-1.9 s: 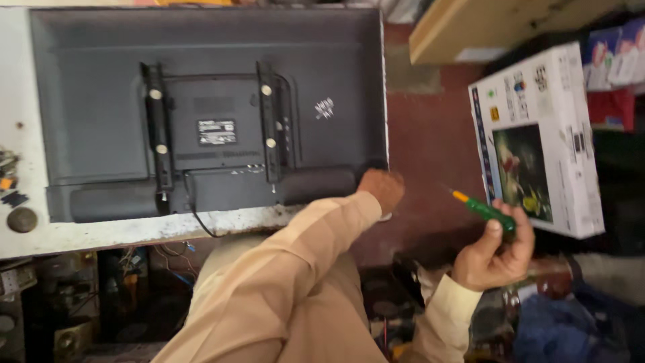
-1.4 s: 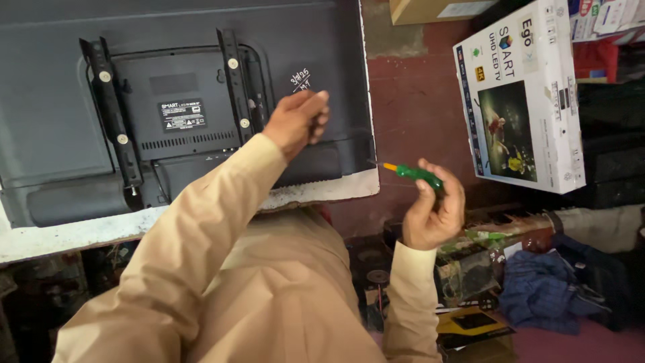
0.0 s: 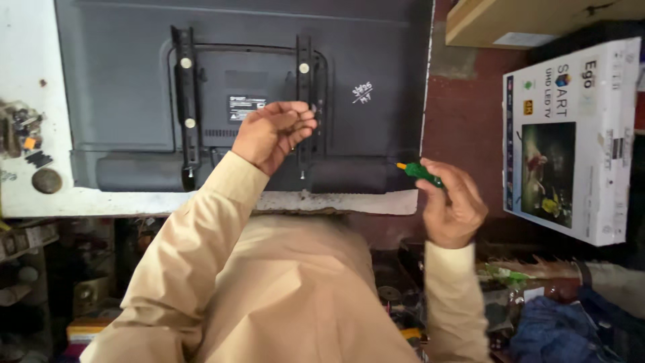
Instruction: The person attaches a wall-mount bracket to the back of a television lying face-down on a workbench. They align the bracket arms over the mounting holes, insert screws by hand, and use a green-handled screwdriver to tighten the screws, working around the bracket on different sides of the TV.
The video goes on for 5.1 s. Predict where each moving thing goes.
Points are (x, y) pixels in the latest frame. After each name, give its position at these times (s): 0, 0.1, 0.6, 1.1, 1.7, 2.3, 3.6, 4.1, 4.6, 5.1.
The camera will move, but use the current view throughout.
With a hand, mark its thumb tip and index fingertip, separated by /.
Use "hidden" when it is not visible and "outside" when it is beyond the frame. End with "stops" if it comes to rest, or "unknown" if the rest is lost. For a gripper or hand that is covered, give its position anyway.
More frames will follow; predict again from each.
green-handled screwdriver: (415, 170) (406, 171) (404, 168) (414, 169) (412, 175) (410, 170) (414, 169) (475, 214) (334, 240) (295, 210)
left hand: (294, 115)/(304, 108) (291, 111)/(299, 107) (281, 117)/(289, 116) (260, 130)/(267, 129) (333, 155)/(340, 156) (370, 158)/(379, 156) (371, 158)/(381, 160) (389, 150)/(392, 151) (289, 174)/(289, 174) (272, 209)/(272, 212)
right hand: (425, 174)/(429, 164) (423, 175)/(421, 166) (418, 174)/(419, 156) (425, 173)/(437, 157) (422, 178)/(436, 156) (417, 175)/(423, 151) (414, 180)/(425, 153) (485, 226)/(514, 225) (350, 247)/(356, 243) (304, 213)/(303, 204)

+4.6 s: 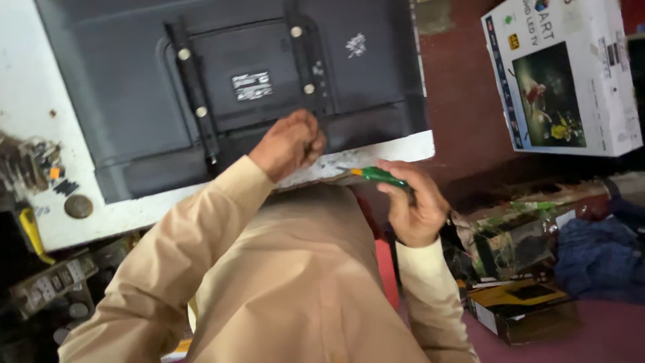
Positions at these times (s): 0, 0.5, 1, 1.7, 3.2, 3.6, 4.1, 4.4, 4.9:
green-handled screwdriver: (373, 174) (328, 158) stops
left hand: (310, 134)/(310, 133) (298, 181)/(299, 184) (303, 177)/(307, 180) (335, 163)/(337, 152) (340, 165)/(334, 146) (344, 157)/(347, 140) (336, 154)/(333, 141) (319, 161)/(316, 158) (318, 162)/(318, 166)
right hand: (390, 178)/(395, 169) (336, 160)/(334, 149) (333, 160)/(334, 147) (333, 160)/(331, 145) (340, 161)/(333, 144) (339, 163)/(334, 143) (335, 160)/(333, 144) (334, 166)/(337, 140) (337, 162)/(330, 138)

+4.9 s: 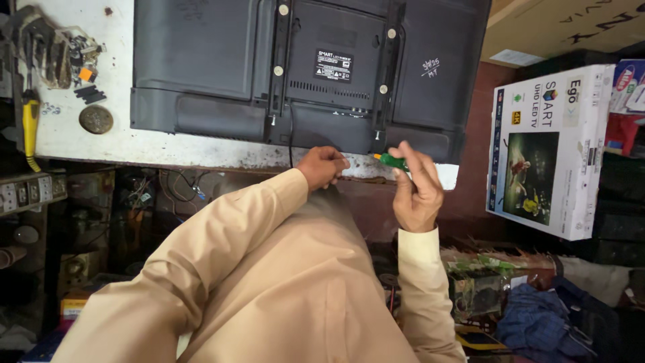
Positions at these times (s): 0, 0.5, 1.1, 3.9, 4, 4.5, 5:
green-handled screwdriver: (389, 159) (385, 160) (388, 158) (353, 68) (397, 74) (483, 122) (389, 116)
left hand: (348, 163)/(345, 166) (355, 161)/(352, 164) (352, 159)/(353, 164) outside (13, 180)/(4, 178) (259, 118)/(237, 88) (274, 90)/(250, 73)
right hand: (393, 167)/(401, 143) (385, 169)/(395, 148) (390, 164)/(400, 145) (373, 46)/(400, 19) (430, 52)/(459, 25) (503, 98)/(509, 85) (368, 114)/(389, 100)

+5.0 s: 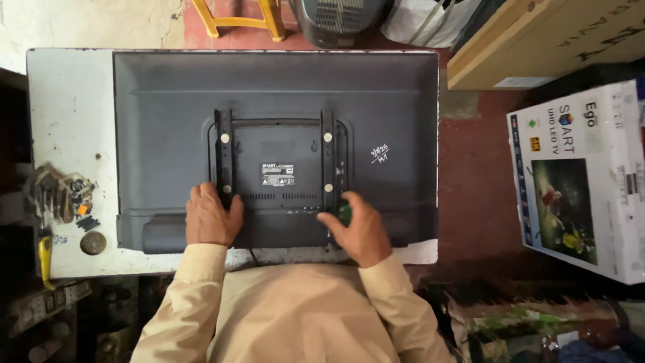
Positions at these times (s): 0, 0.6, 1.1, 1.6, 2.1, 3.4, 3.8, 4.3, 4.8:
green-handled screwdriver: (345, 213) (367, 177) (376, 112) (365, 111) (345, 107) (349, 120) (353, 115) (358, 111) (362, 105)
left hand: (238, 198)/(214, 188) (237, 198)/(217, 196) (240, 186)/(220, 192) (240, 186)/(221, 193) (242, 185)/(221, 192) (250, 175)/(225, 160) (340, 197)/(316, 173) (343, 177)/(340, 164) (339, 173)/(334, 171)
right hand: (322, 215)/(344, 196) (359, 180)/(365, 156) (381, 111)/(400, 97) (366, 112)/(386, 96) (339, 108)/(349, 89) (344, 124)/(345, 95) (345, 118)/(343, 90) (341, 117)/(344, 82) (353, 110)/(350, 84)

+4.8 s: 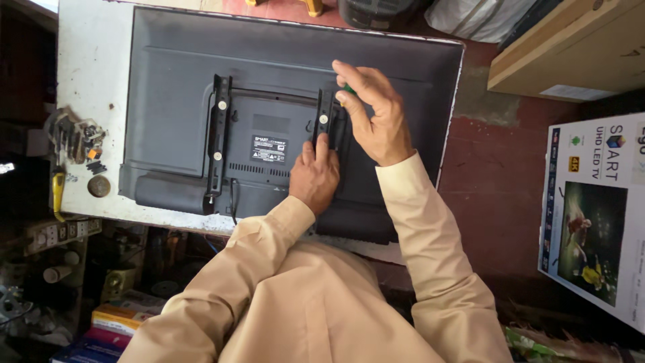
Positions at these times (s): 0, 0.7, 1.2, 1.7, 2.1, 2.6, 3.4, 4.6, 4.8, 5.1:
green-handled screwdriver: (349, 90) (351, 88) (341, 100) (335, 99) (329, 100) (330, 99) (325, 89) (374, 86) (385, 88) (397, 103)
left hand: (331, 160)/(327, 157) (292, 110)/(292, 108) (272, 153)/(269, 145) (271, 145)/(270, 142) (239, 142)/(240, 134) (233, 151)/(232, 145) (347, 102)/(357, 63) (312, 112)/(311, 113) (313, 121)/(315, 122) (328, 121)/(339, 124)
right hand: (340, 95)/(336, 66) (335, 96)/(336, 64) (330, 93)/(322, 66) (329, 90)/(331, 62) (326, 91)/(330, 59) (338, 92)/(327, 63) (332, 95)/(323, 60) (354, 96)/(361, 81) (360, 97)/(369, 77) (369, 112)/(384, 89)

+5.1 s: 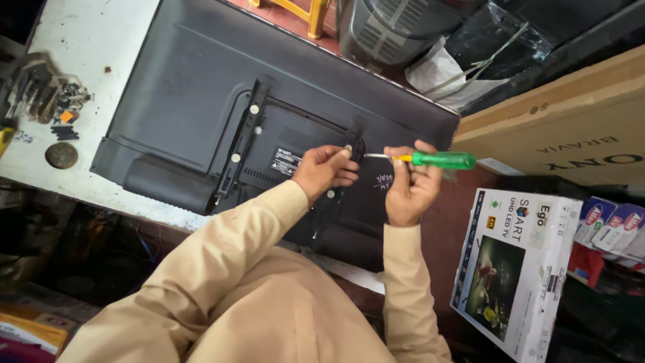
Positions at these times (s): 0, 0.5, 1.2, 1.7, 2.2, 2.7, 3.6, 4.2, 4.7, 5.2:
green-handled screwdriver: (425, 158) (386, 130) (324, 104) (336, 114) (335, 102) (332, 106) (319, 102) (330, 104) (341, 104) (339, 106)
left hand: (346, 152)/(352, 156) (306, 163)/(311, 157) (316, 115)/(317, 80) (332, 121)/(327, 104) (337, 104)/(328, 99) (330, 115)/(333, 99) (322, 141)/(306, 107) (320, 113)/(324, 107) (314, 123)/(308, 110) (300, 191)/(300, 185)
right hand: (397, 158)/(418, 144) (360, 130)/(373, 117) (315, 110)/(317, 107) (317, 123)/(320, 111) (328, 105)/(333, 83) (318, 106)/(320, 86) (329, 106)/(327, 73) (317, 105)/(341, 68) (321, 107)/(330, 87) (319, 113)/(331, 93)

